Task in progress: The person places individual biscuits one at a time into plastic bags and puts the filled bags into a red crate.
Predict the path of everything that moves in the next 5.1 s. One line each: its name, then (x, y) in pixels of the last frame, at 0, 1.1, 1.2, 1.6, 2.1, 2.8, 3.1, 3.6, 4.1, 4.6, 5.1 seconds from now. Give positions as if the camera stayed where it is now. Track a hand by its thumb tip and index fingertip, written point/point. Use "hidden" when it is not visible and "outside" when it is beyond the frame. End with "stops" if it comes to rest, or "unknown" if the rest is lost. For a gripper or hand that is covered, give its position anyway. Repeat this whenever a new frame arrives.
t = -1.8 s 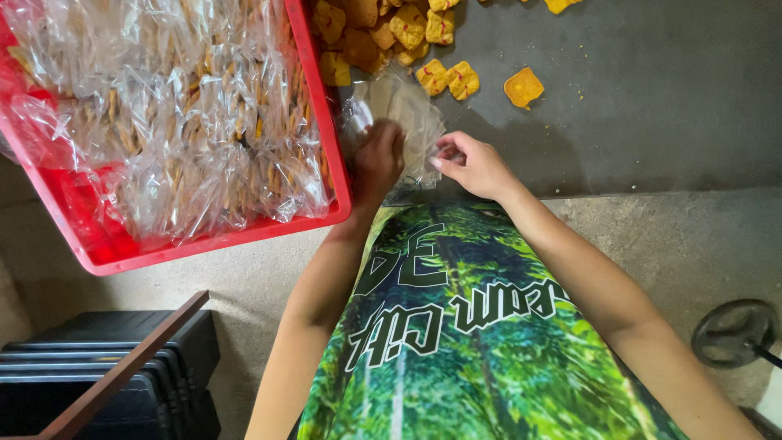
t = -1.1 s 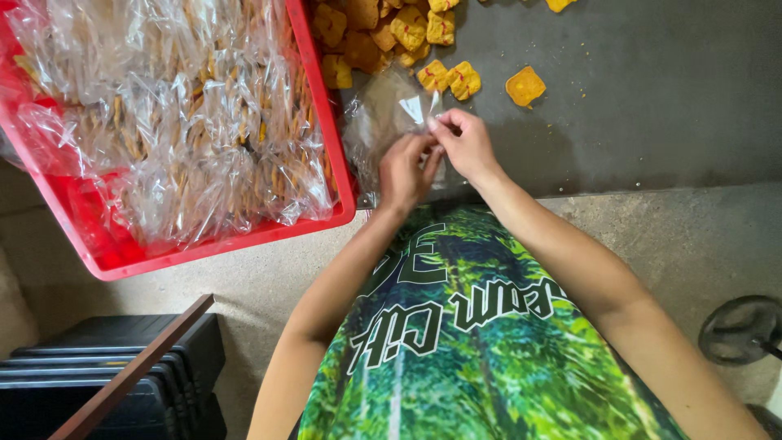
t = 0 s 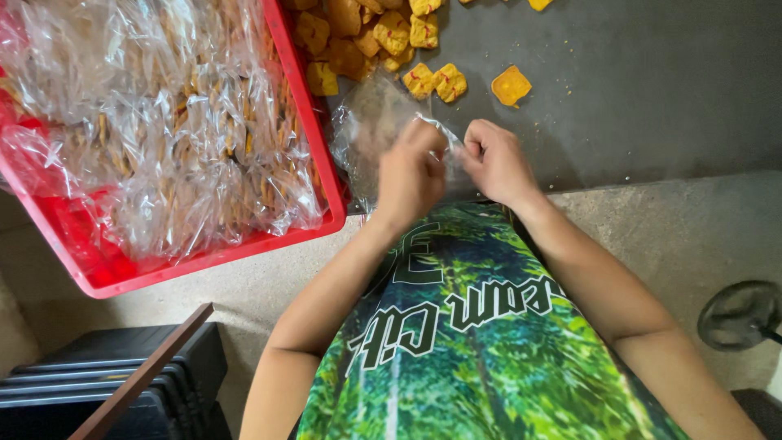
clear plastic bag: (442, 144) (372, 148) (374, 145) (365, 145) (421, 130) (436, 126) (435, 110) (442, 97) (426, 148) hidden hidden
stack of yellow biscuits: (448, 83) (439, 90) (438, 89) (427, 48) (442, 125) (423, 128) (446, 127) (419, 109) (425, 156) hidden hidden
left hand: (429, 156)/(430, 156) (343, 164)/(344, 123) (343, 165)/(345, 123) (337, 171)/(338, 130) (426, 147)/(420, 104) (424, 152)/(433, 95) (420, 128)/(402, 79) (417, 120)/(405, 86) (426, 172)/(408, 94) (63, 29)/(52, 10) (74, 13)/outside
right hand: (466, 149)/(486, 151) (446, 112)/(442, 83) (439, 111)/(434, 75) (419, 71)/(428, 35) (435, 139)/(460, 97) (448, 141)/(454, 91) (449, 136)/(470, 130) (472, 103)/(479, 116) (462, 132)/(492, 143) (539, 66)/(572, 51) (508, 112)/(526, 90)

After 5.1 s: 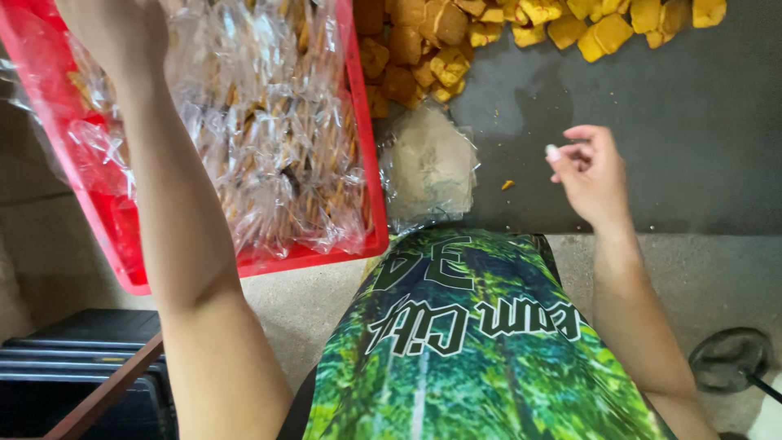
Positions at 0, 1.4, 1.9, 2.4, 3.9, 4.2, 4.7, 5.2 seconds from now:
clear plastic bag: hidden (441, 146) (450, 151) (452, 152) (477, 143) (500, 141) (456, 127) (457, 117)
stack of yellow biscuits: hidden hidden hidden hidden hidden (622, 43) (611, 48) (573, 91)
left hand: (152, 12)/outside (442, 166)/(440, 163) (448, 176)/(442, 175) (449, 172)/(443, 171) (496, 175)/(482, 172) (475, 156)/(475, 154) (423, 153)/(436, 118) (420, 145)/(433, 110)
right hand: (552, 151)/(570, 133) (452, 167)/(472, 147) (451, 132)/(478, 124) (470, 131)/(485, 132) (494, 167)/(503, 158) (521, 147)/(541, 150) (606, 65)/(619, 29) (565, 97)/(591, 78)

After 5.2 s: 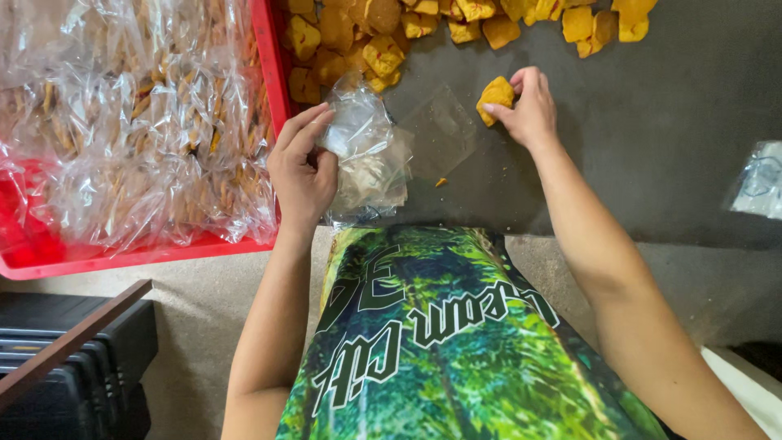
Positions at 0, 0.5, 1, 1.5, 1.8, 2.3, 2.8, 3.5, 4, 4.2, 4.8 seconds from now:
clear plastic bag: (358, 122) (358, 120) (357, 124) (427, 130) (425, 139) (423, 135) (409, 145) hidden hidden hidden hidden
stack of yellow biscuits: (495, 100) (497, 50) (601, 23) (435, 144) (423, 153) (420, 153) (384, 165) hidden hidden hidden hidden
clear plastic bag: (439, 132) (439, 132) (439, 132) (439, 132) (439, 132) (439, 132) (439, 132) (439, 132) (439, 132) (439, 132) (408, 141)
left hand: (321, 150)/(330, 114) (321, 149)/(328, 111) (319, 144)/(326, 109) (419, 156)/(416, 103) (426, 191)/(444, 142) (401, 148)/(379, 108) (396, 176)/(391, 136) outside outside (345, 199)/(342, 167) (391, 142)/(391, 138)
right hand: (492, 105)/(515, 88) (496, 48)/(519, 39) (608, 19)/(614, 21) (439, 144)/(454, 123) (435, 144)/(460, 122) (435, 148)/(458, 161) (438, 151)/(467, 172) (473, 150)/(484, 134) (458, 158)/(471, 142) (444, 159)/(454, 149) (420, 175)/(429, 140)

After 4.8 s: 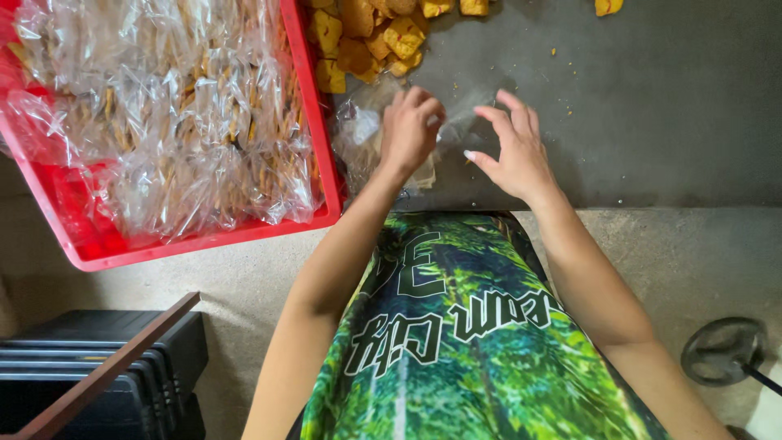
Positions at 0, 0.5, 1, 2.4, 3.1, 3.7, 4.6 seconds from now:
clear plastic bag: (455, 122) (466, 166) (478, 132) (414, 120) (419, 115) (434, 116) (431, 115)
stack of yellow biscuits: hidden hidden hidden (580, 10) (584, 10) (508, 23) (441, 116)
left hand: (439, 123)/(440, 119) (442, 166)/(433, 168) (455, 134)/(450, 135) (400, 160)/(406, 123) (396, 163)/(398, 124) (422, 156)/(428, 120) (442, 173)/(465, 122)
right hand: (472, 155)/(481, 118) (477, 146)/(482, 145) (508, 134)/(522, 140) (563, 91)/(570, 65) (573, 19)/outside (494, 36)/outside (445, 120)/(467, 89)

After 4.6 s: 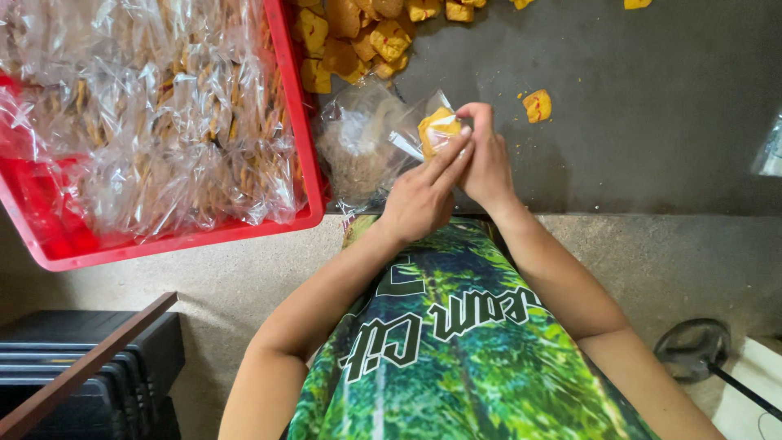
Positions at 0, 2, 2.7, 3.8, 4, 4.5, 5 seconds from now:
clear plastic bag: hidden hidden hidden (373, 128) (383, 131) (413, 163) (432, 165)
right hand: (443, 135)/(464, 104) (460, 169)/(471, 159) (431, 166)/(435, 145) (410, 170)/(411, 157) (404, 164)/(409, 142) (428, 145)/(433, 142) (437, 166)/(440, 158)

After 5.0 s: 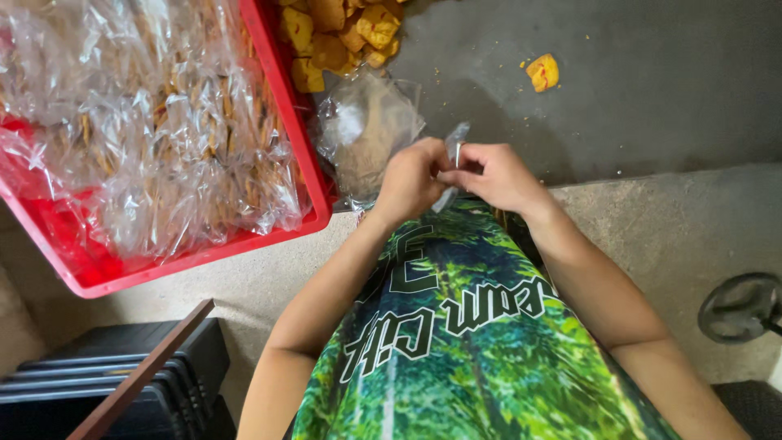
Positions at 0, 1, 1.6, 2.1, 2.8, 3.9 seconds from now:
yellow biscuit with red streak: (542, 72) outside (582, 30) (496, 117) (481, 126) hidden
clear plastic bag: (452, 161) (408, 124) (444, 102) (482, 105) (470, 110) hidden
left hand: (453, 172)/(440, 167) (383, 162)/(383, 125) (433, 134)/(438, 82) (474, 147)/(490, 92) (451, 117)/(425, 75) unknown
right hand: (457, 162)/(459, 153) outside (567, 45)/(595, 17) (480, 122)/(500, 98) (485, 106)/(509, 113) (530, 118)/(544, 92)

